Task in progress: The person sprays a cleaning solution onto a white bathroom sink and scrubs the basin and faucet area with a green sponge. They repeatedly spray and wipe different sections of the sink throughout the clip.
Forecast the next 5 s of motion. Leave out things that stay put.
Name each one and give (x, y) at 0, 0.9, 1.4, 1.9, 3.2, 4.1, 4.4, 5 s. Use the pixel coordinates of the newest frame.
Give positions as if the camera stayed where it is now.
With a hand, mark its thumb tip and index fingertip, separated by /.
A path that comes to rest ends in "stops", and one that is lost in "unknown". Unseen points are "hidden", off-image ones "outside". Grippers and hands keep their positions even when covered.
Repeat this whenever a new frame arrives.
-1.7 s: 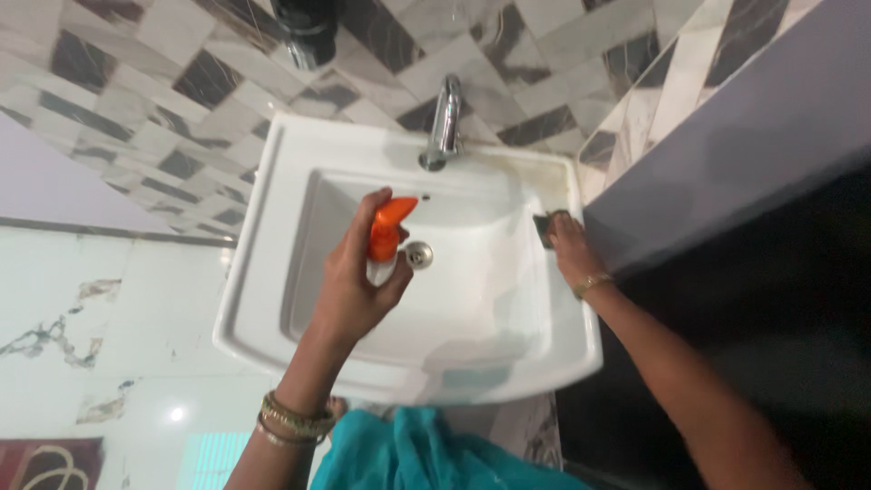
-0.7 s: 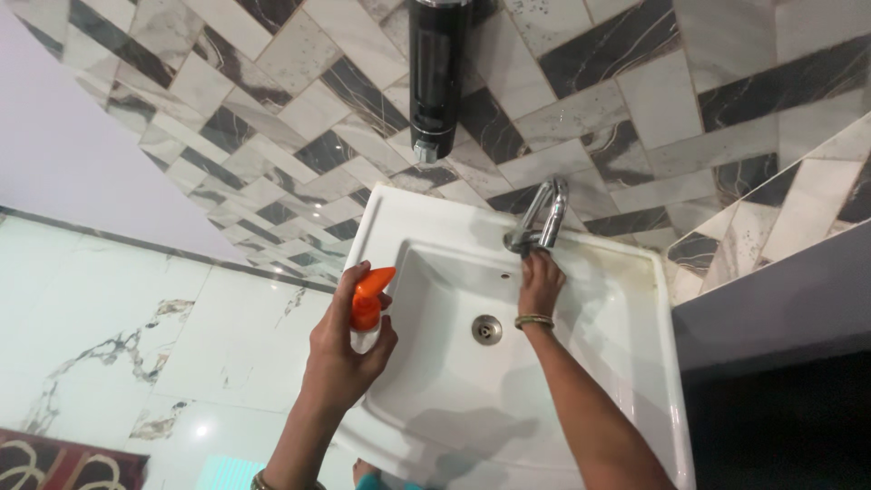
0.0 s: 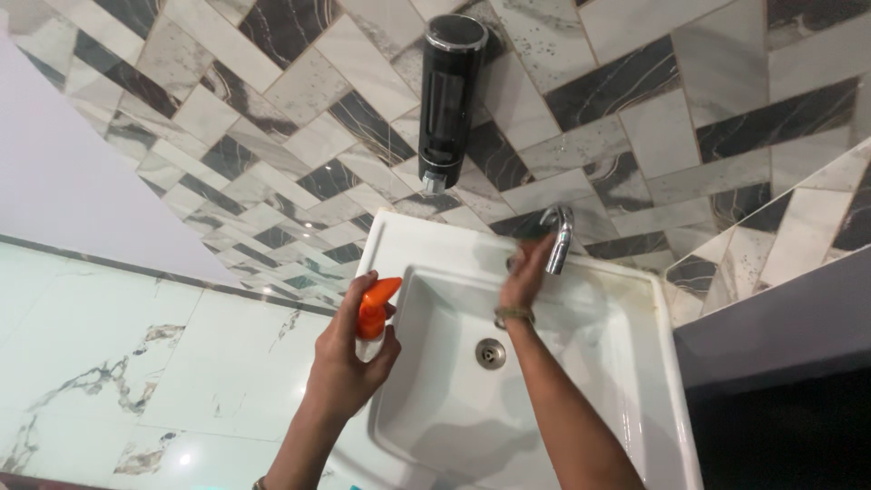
clear bottle with orange pump: (372, 321) (417, 306) (417, 310) (442, 300) (432, 307) (452, 344) (431, 351) (414, 339)
green scrub sponge: hidden (550, 311) (574, 244) (635, 254) hidden (484, 352) (467, 353) (451, 333)
left hand: (393, 337)/(372, 273) (435, 324)/(422, 259) (435, 330)/(420, 264) (459, 319)/(448, 258) (454, 324)/(436, 259) (457, 371)/(475, 299) (442, 374)/(456, 301) (429, 365)/(427, 287)
right hand: (526, 259)/(553, 246) (563, 304)/(548, 301) (563, 268)/(556, 240) (624, 241)/(664, 255) (707, 258)/(721, 254) (521, 296)/(498, 307) (552, 245)/(552, 243) (553, 275)/(553, 276)

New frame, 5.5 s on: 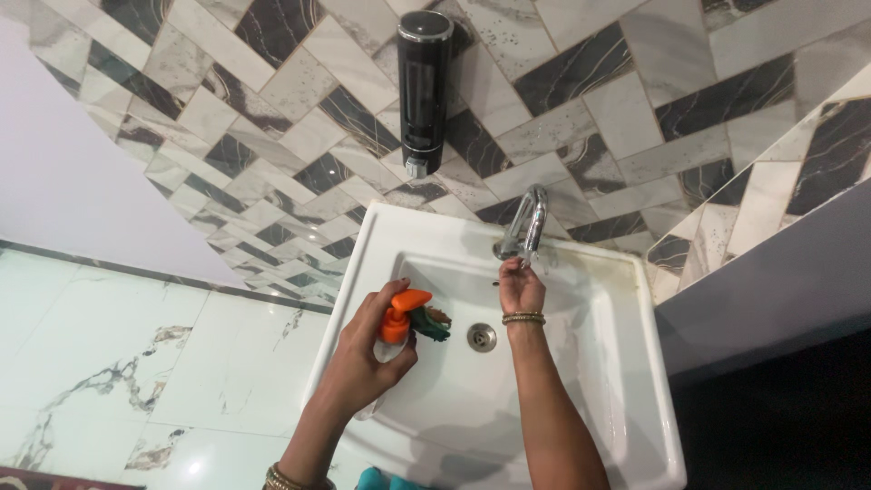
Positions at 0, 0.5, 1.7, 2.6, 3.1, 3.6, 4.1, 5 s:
clear bottle with orange pump: (395, 328) (387, 333) (390, 326) (323, 300) (327, 290) (334, 291) (373, 297) (366, 295)
green scrub sponge: (430, 324) (422, 329) (425, 322) (361, 290) (360, 286) (369, 290) (407, 300) (401, 298)
left hand: (409, 349)/(406, 280) (402, 353)/(399, 280) (405, 343)/(401, 273) (343, 318)/(327, 250) (342, 314)/(335, 244) (349, 314)/(349, 246) (383, 321)/(393, 253) (378, 317)/(383, 254)
right hand: (525, 263)/(524, 260) (546, 206)/(547, 198) (527, 265)/(527, 263) (445, 1)/(458, 15) (405, 108)/(455, 97) (404, 160)/(410, 162) (537, 273)/(526, 269) (540, 175)/(526, 165)

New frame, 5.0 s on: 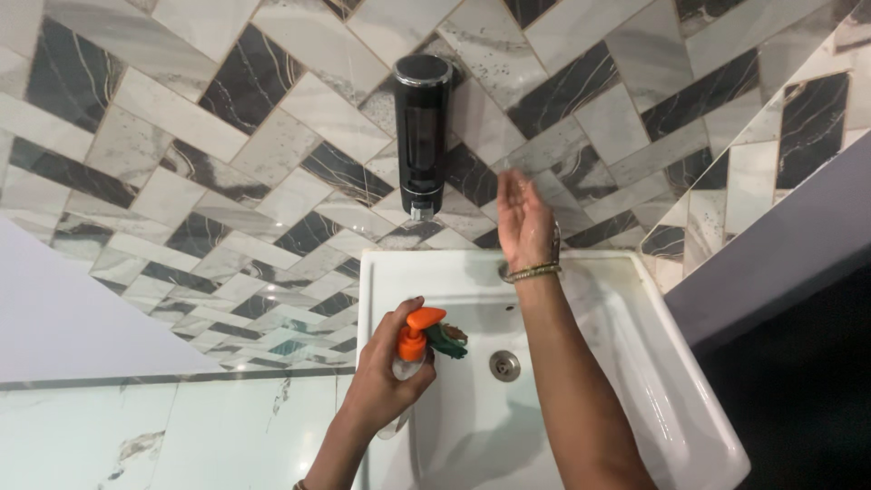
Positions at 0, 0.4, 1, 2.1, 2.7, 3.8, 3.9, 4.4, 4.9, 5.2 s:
clear bottle with orange pump: (411, 347) (417, 336) (444, 332) (521, 310) (542, 308) (492, 326) (481, 328) (444, 345) (382, 358) (336, 364)
green scrub sponge: (448, 342) (450, 330) (480, 326) (556, 303) (577, 301) (523, 313) (511, 314) (476, 328) (417, 338) (373, 342)
left hand: (427, 366)/(420, 301) (433, 352)/(424, 287) (460, 355)/(455, 284) (536, 331)/(529, 260) (553, 325)/(552, 258) (506, 343)/(496, 275) (496, 348)/(481, 280) (463, 359)/(442, 296) (406, 365)/(375, 307) (361, 369)/(324, 314)
right hand: (533, 190)/(516, 182) (544, 302)/(535, 288) (585, 243)/(572, 230) (636, 224)/(631, 207) (510, 286)/(498, 280) (570, 276)/(593, 260) (548, 285)/(542, 268) (497, 304)/(505, 281) (490, 281)/(482, 285) (426, 300)/(414, 310)

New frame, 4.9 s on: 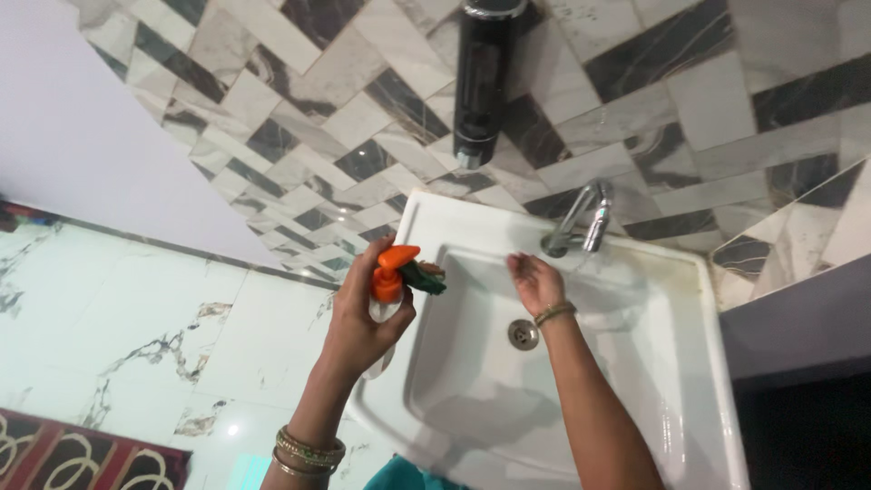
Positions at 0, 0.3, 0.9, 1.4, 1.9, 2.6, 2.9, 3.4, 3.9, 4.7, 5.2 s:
clear bottle with orange pump: (386, 286) (344, 280) (328, 286) (335, 283) (342, 283) (367, 295) (359, 313) (385, 335) (442, 353) (447, 364) (462, 353)
green scrub sponge: (425, 278) (382, 269) (362, 278) (370, 277) (379, 278) (404, 289) (395, 303) (422, 324) (483, 348) (487, 359) (503, 349)
left hand: (409, 300)/(390, 236) (368, 292)/(341, 229) (349, 301)/(330, 238) (353, 303)/(341, 237) (360, 304)/(349, 236) (388, 310)/(367, 246) (382, 324)/(357, 263) (407, 344)/(382, 284) (461, 369)/(450, 302) (465, 388)/(456, 311) (480, 372)/(475, 300)
right hand: (532, 255)/(522, 257) (460, 255)/(447, 262) (394, 257)/(407, 219) (459, 232)/(480, 211) (548, 272)/(560, 260) (487, 268)/(482, 276) (442, 278)/(437, 292) (374, 374)/(384, 328) outside/(602, 431) (566, 245)/(549, 244) (614, 256)/(595, 239)

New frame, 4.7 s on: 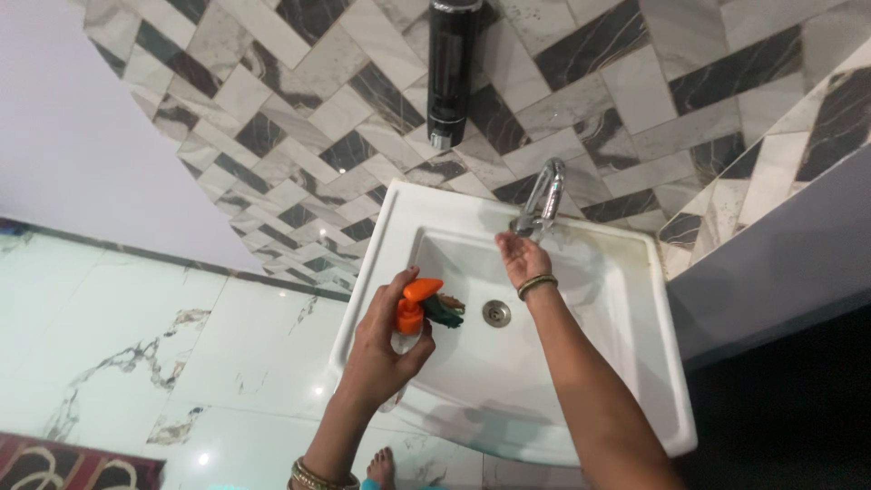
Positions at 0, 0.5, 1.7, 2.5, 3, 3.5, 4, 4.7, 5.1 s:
clear bottle with orange pump: (408, 317) (421, 307) (500, 305) (415, 280) (416, 278) (409, 272) (385, 283) (387, 290) (397, 289)
green scrub sponge: (444, 312) (457, 302) (534, 308) (450, 276) (449, 275) (442, 270) (420, 277) (424, 284) (433, 285)
left hand: (425, 340)/(414, 268) (438, 326)/(431, 258) (509, 327)/(520, 262) (430, 298)/(428, 236) (429, 296)/(427, 234) (423, 291)/(418, 228) (402, 297)/(390, 236) (406, 309)/(395, 244) (415, 310)/(405, 242)
right hand: (523, 235)/(508, 234) (564, 239)/(547, 225) (615, 377)/(668, 353) (588, 244)/(581, 247) (557, 243)/(564, 229) (525, 270)/(515, 260) (466, 268)/(459, 279) (539, 243)/(529, 232) (586, 291)/(575, 283)

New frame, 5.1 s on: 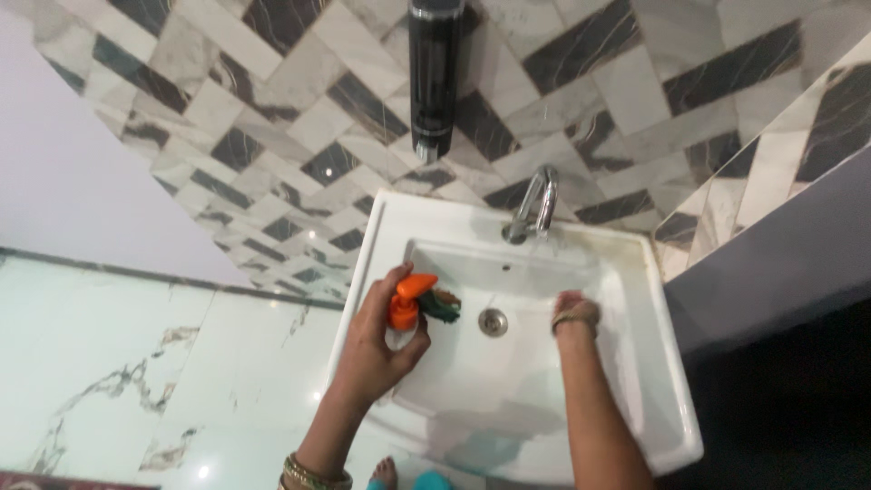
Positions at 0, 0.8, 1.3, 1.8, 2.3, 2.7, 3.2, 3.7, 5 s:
clear bottle with orange pump: (403, 313) (416, 326) (440, 321) (424, 330) (453, 319) (420, 332) (395, 322) (376, 312) (340, 311)
green scrub sponge: (440, 306) (456, 316) (480, 315) (465, 320) (493, 313) (461, 321) (433, 312) (413, 302) (378, 294)
left hand: (422, 332)/(408, 264) (436, 343)/(419, 273) (459, 342)/(449, 269) (444, 345)/(432, 274) (473, 338)/(463, 268) (442, 345)/(429, 279) (417, 340)/(403, 274) (397, 327)/(380, 265) (365, 323)/(335, 264)
right hand: (590, 290)/(579, 282) (531, 265)/(515, 274) (566, 269)/(564, 281) (537, 233)/(524, 225) (604, 273)/(593, 284) (623, 257)/(637, 245) (580, 242)/(588, 229) (513, 266)/(515, 248) (351, 333)/(352, 304)

